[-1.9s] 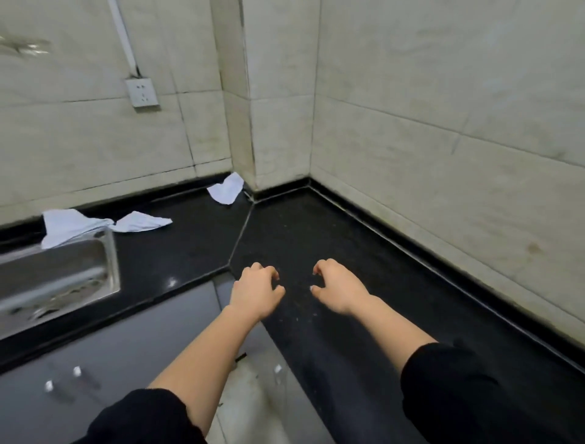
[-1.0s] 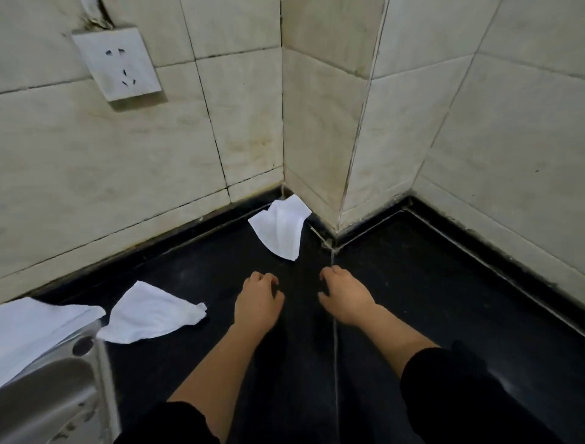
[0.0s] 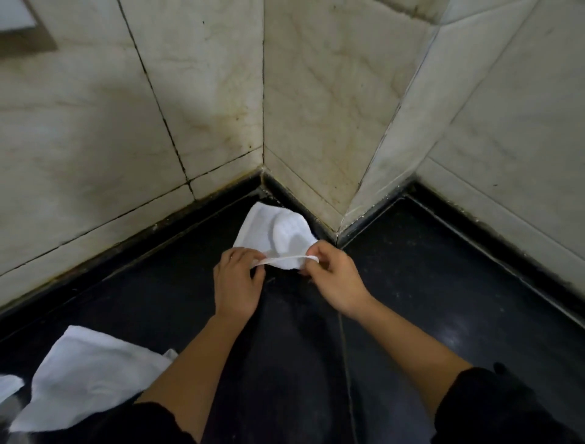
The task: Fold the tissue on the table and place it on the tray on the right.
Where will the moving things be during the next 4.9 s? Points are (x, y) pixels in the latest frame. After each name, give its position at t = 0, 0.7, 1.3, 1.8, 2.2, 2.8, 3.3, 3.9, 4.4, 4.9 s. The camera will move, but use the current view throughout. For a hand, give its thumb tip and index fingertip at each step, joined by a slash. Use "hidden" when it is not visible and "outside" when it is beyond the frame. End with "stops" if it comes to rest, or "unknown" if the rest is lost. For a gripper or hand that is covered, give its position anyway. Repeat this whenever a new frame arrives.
white tissue: (276, 236) (452, 348) outside outside (446, 418) (440, 411) (447, 414) (443, 413) (443, 413) (437, 415)
left hand: (260, 267)/(264, 258) (433, 326)/(433, 324) outside (407, 439)/outside (398, 380)/(386, 396) (393, 368)/(382, 380) (394, 383)/(377, 377) (394, 421)/(382, 412) (392, 416)/(379, 410) (384, 408)/(375, 407)
right hand: (305, 262)/(308, 267) outside outside outside (507, 410)/(518, 416) (503, 396)/(499, 395) (517, 402)/(529, 413) outside outside (496, 430)/(502, 429)

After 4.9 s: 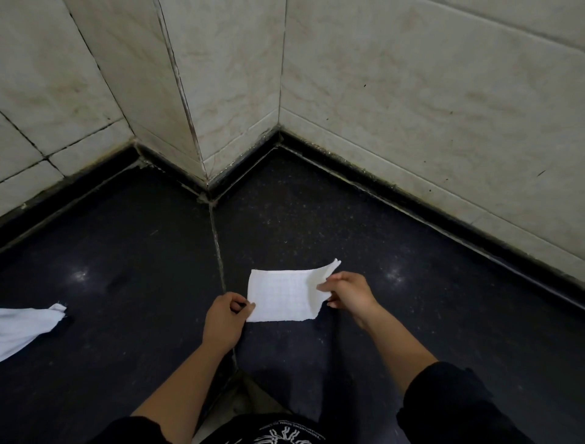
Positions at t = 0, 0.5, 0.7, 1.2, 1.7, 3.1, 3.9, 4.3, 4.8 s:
white tissue: (290, 295) (270, 288) (270, 287) (274, 294) (273, 295) (464, 319) outside hidden hidden
left hand: (252, 302)/(246, 304) (249, 301)/(247, 303) (245, 298)/(247, 303) (253, 302)/(246, 301) (252, 308)/(246, 301) (448, 300)/(444, 288) outside unknown
right hand: (321, 288)/(324, 285) (264, 301)/(265, 297) (259, 302)/(260, 298) (303, 294)/(304, 292) (289, 293)/(293, 296) (498, 347)/(492, 337) outside unknown

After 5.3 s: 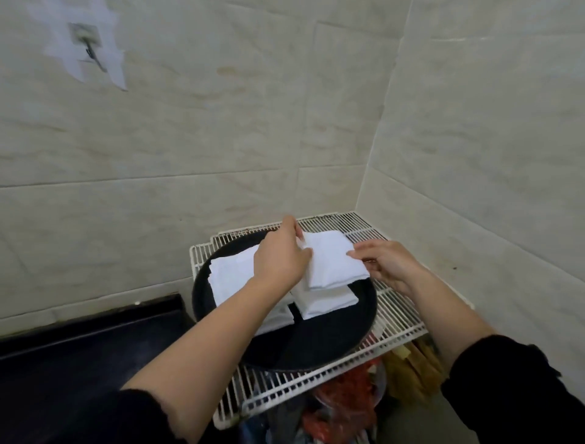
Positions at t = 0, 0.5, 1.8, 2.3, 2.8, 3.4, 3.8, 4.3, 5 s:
white tissue: (329, 259) (327, 283) hidden hidden hidden hidden hidden hidden hidden
left hand: (304, 249)/(299, 238) (298, 267)/(305, 264) outside unknown
right hand: (349, 257)/(350, 250) (343, 277)/(345, 273) outside unknown

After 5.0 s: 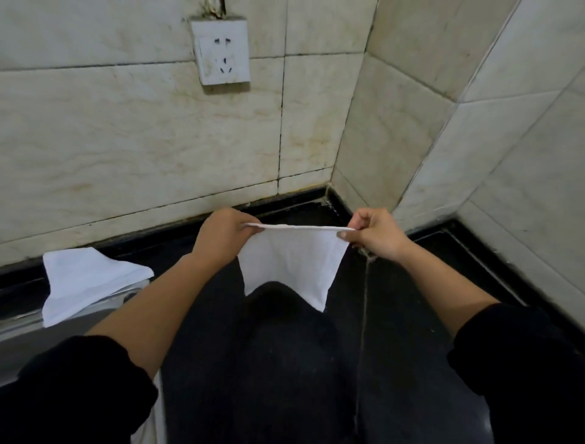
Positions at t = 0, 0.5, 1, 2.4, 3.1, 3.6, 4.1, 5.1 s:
white tissue: (292, 261) (323, 279) (318, 333) (313, 317) (312, 315) (346, 347) (344, 348) (319, 341)
left hand: (259, 224)/(264, 226) (283, 287)/(291, 278) (284, 362)/(285, 367) (272, 302)/(258, 307) (279, 331)/(264, 330) (303, 363)/(292, 354) (301, 364)/(300, 335) (294, 368)/(300, 348)
right hand: (340, 234)/(352, 233) (377, 286)/(380, 283) (374, 358)/(377, 353) (354, 290)/(367, 301) (351, 324)/(360, 328) (393, 363)/(397, 363) (391, 352)/(394, 351) (308, 356)/(314, 359)

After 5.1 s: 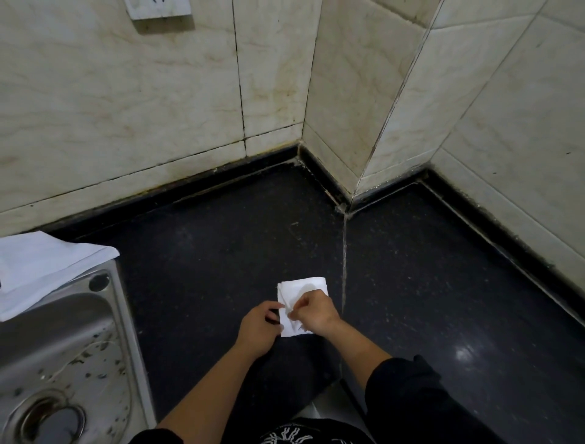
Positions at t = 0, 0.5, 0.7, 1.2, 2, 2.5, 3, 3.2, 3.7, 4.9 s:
white tissue: (301, 300) (300, 306) (305, 308) (305, 308) (351, 306) (511, 440) outside hidden hidden hidden
left hand: (278, 328)/(283, 309) (283, 309)/(281, 307) (283, 319)/(277, 310) (283, 321)/(276, 310) (335, 304)/(338, 301) (476, 404)/(477, 384) outside unknown
right hand: (291, 316)/(297, 317) (306, 307)/(296, 306) (335, 299)/(331, 300) (318, 307)/(325, 307) (363, 296)/(372, 294) outside/(510, 441) outside unknown

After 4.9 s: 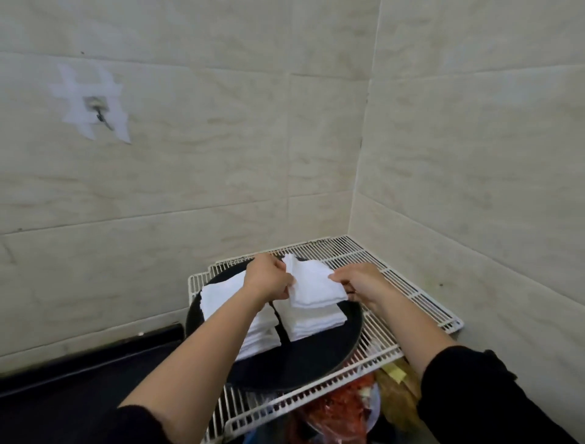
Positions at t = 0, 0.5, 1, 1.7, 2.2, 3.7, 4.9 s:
white tissue: (314, 283) (316, 297) (316, 300) (279, 320) hidden hidden hidden
left hand: (286, 286)/(284, 279) (286, 296)/(282, 280) (279, 285)/(284, 273) outside unknown
right hand: (331, 281)/(330, 277) (332, 294)/(333, 292) (330, 286)/(333, 286) (5, 395)/(15, 381) unknown

